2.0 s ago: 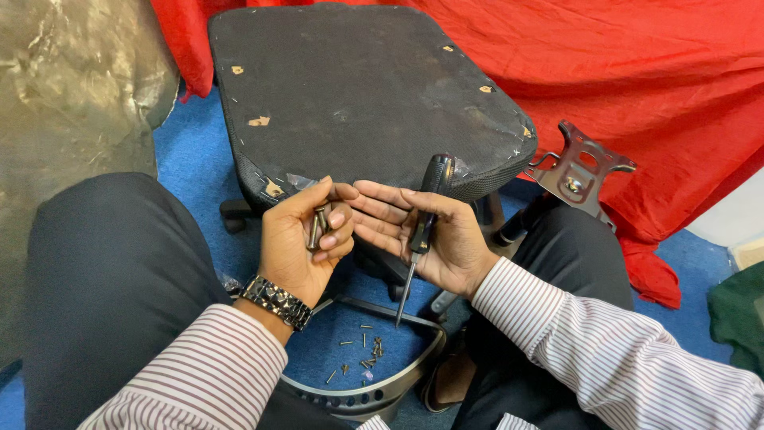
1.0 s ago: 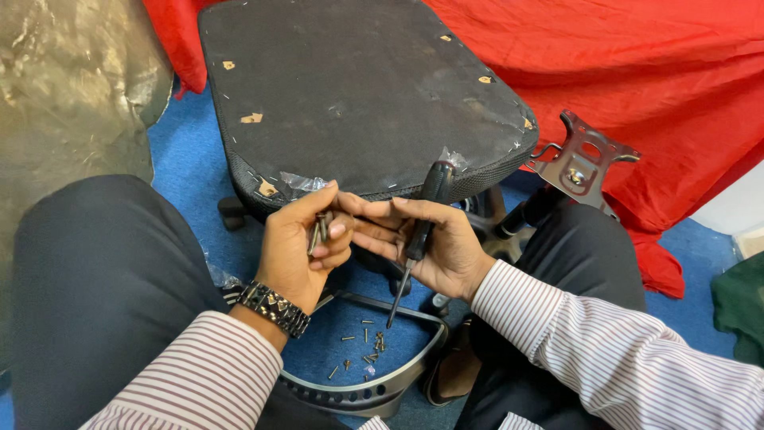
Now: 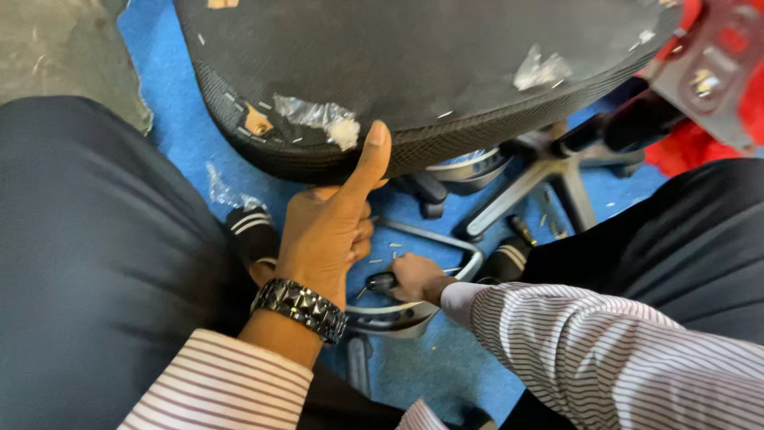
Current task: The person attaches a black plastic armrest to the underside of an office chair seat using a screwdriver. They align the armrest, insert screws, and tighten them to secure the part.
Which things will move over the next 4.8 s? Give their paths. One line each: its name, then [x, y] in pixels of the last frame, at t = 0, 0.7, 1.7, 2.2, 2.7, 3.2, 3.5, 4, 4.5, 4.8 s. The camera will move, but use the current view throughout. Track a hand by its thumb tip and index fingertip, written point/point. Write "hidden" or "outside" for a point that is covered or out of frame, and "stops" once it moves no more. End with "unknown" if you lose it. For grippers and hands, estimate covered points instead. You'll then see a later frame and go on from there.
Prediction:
black-handled screwdriver: [377, 283] [398, 306] [298, 281] outside [434, 146] outside outside outside outside [439, 37]
black plastic armrest: [406, 281] [404, 277] outside hidden outside [164, 18] [246, 93] [301, 104] [279, 88] [266, 108]
left hand: [392, 135]/[389, 189] [377, 211]/[391, 225] outside/[120, 266] unknown
right hand: [392, 293]/[393, 281] [414, 309]/[408, 294] [286, 355]/[281, 332] unknown

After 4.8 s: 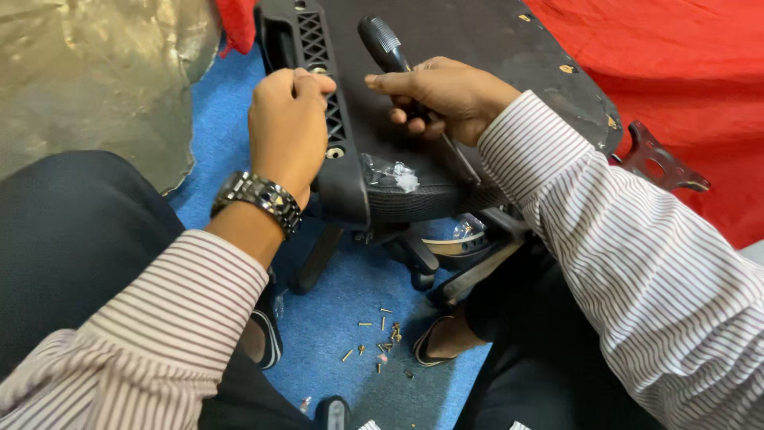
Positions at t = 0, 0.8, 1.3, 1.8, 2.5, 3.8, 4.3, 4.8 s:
black-handled screwdriver: [408, 90] [481, 76] [491, 87] [501, 77] [420, 87] [412, 88] [407, 94] [404, 89]
left hand: [304, 78]/[321, 86] [306, 51]/[292, 33] [375, 208]/[296, 94] [398, 183]/[296, 93] [405, 180]/[293, 107] [417, 205]/[320, 137] [412, 195]/[309, 132] [398, 200]/[299, 127]
right hand: [366, 82]/[385, 107] [451, 100]/[450, 92] [475, 98]/[488, 79] [484, 95]/[506, 73] [394, 104]/[409, 113] [384, 106]/[398, 114] [381, 114]/[393, 120] [381, 110]/[391, 115]

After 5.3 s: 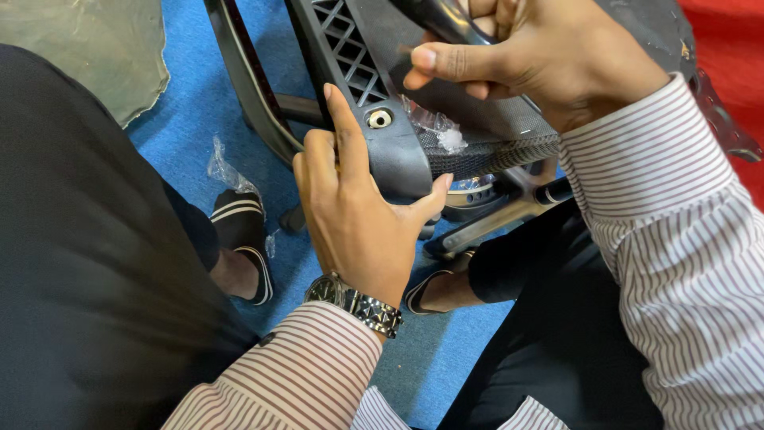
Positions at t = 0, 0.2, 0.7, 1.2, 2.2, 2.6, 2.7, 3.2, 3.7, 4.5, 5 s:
black-handled screwdriver: [460, 26] [461, 32] [419, 61] [396, 76] [443, 63] [480, 55] [473, 47] [480, 49] [500, 78] [494, 97] [485, 86]
black plastic armrest: [325, 66] [324, 66] [318, 65] [309, 57] [336, 65] [348, 66] [347, 66] [347, 64] [322, 61] [334, 78] [324, 82]
single brass screw: hidden [409, 82] [385, 120] [392, 122] [403, 126] [407, 127] [410, 128] [412, 125] [416, 140] [415, 162] [411, 152]
left hand: [444, 189]/[328, 86] [447, 189]/[332, 84] [450, 190]/[334, 87] [454, 198]/[338, 96] [388, 117]/[336, 78] [354, 67]/[310, 16] [354, 68]/[306, 10] [354, 69]/[303, 19] [387, 56]/[384, 63] [408, 58]/[411, 73] [422, 99]/[401, 127]
right hand: [428, 60]/[437, 71] [423, 65]/[419, 76] [387, 107]/[410, 109] [396, 142]/[423, 91] [405, 112]/[428, 108] [428, 118]/[473, 96] [430, 123]/[479, 94] [424, 121]/[476, 89] [420, 138]/[487, 126] [428, 161]/[490, 137] [422, 134]/[476, 113]

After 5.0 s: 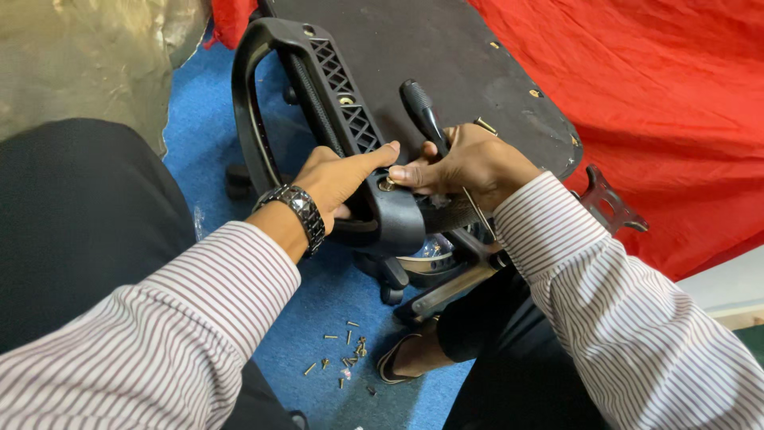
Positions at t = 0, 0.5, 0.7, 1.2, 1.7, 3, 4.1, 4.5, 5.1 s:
black-handled screwdriver: [436, 137] [470, 115] [472, 95] [480, 76] [470, 76] [465, 68] [465, 70] [441, 68] [429, 70]
right hand: [394, 168]/[431, 155] [465, 97]/[443, 111] [457, 95]/[446, 92] [476, 57]/[494, 28] [462, 64]/[486, 32] [459, 58]/[486, 23] [477, 23]/outside [401, 21]/outside outside

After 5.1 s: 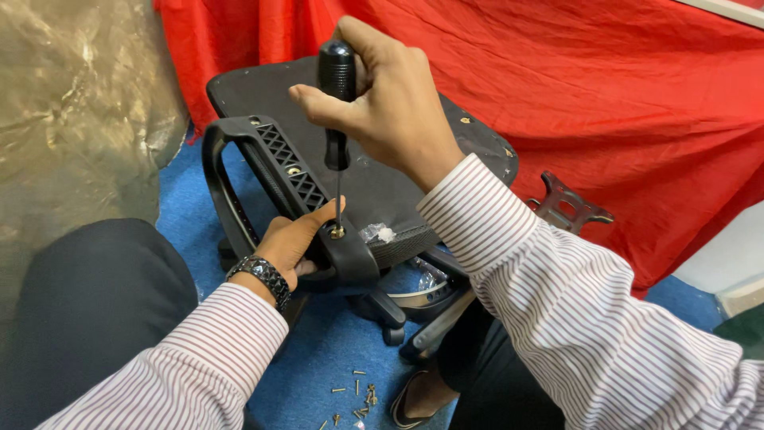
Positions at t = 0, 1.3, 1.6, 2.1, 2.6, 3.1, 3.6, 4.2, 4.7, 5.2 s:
black-handled screwdriver: [338, 143] [342, 136] [346, 134] [340, 146] [345, 135] [330, 149] [360, 144] [372, 145] [348, 143] [367, 149]
right hand: [301, 96]/[337, 73] [325, 151]/[323, 145] [328, 156]/[344, 143] [327, 155]/[317, 139] [320, 150]/[333, 121] [328, 159]/[326, 136] [344, 142]/[341, 115] [330, 144]/[371, 146] [333, 158]/[338, 150] [359, 141]/[363, 102]

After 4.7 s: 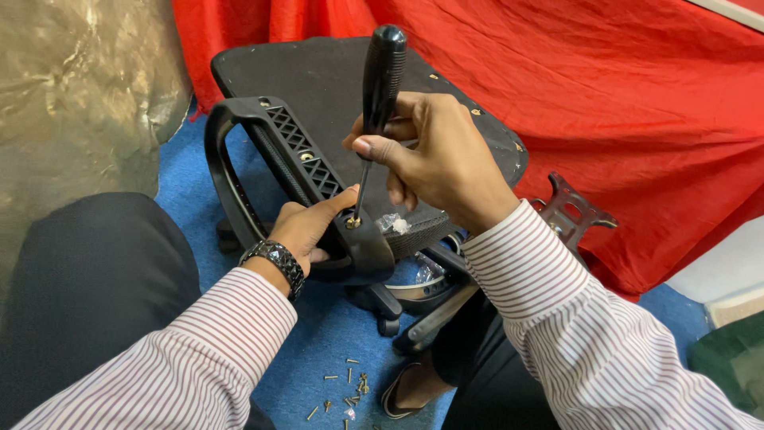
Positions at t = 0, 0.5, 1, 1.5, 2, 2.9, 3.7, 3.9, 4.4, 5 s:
black-handled screwdriver: [371, 131] [391, 138] [375, 133] [375, 133] [383, 131] [379, 131] [384, 131] [383, 128] [380, 133] [387, 130]
right hand: [355, 145]/[359, 138] [385, 130]/[390, 89] [336, 115]/[377, 118] [355, 136]/[364, 121] [375, 129]/[369, 97] [361, 137]/[385, 130] [359, 123]/[387, 122] [374, 126]/[376, 96] [350, 132]/[385, 111] [368, 135]/[371, 131]

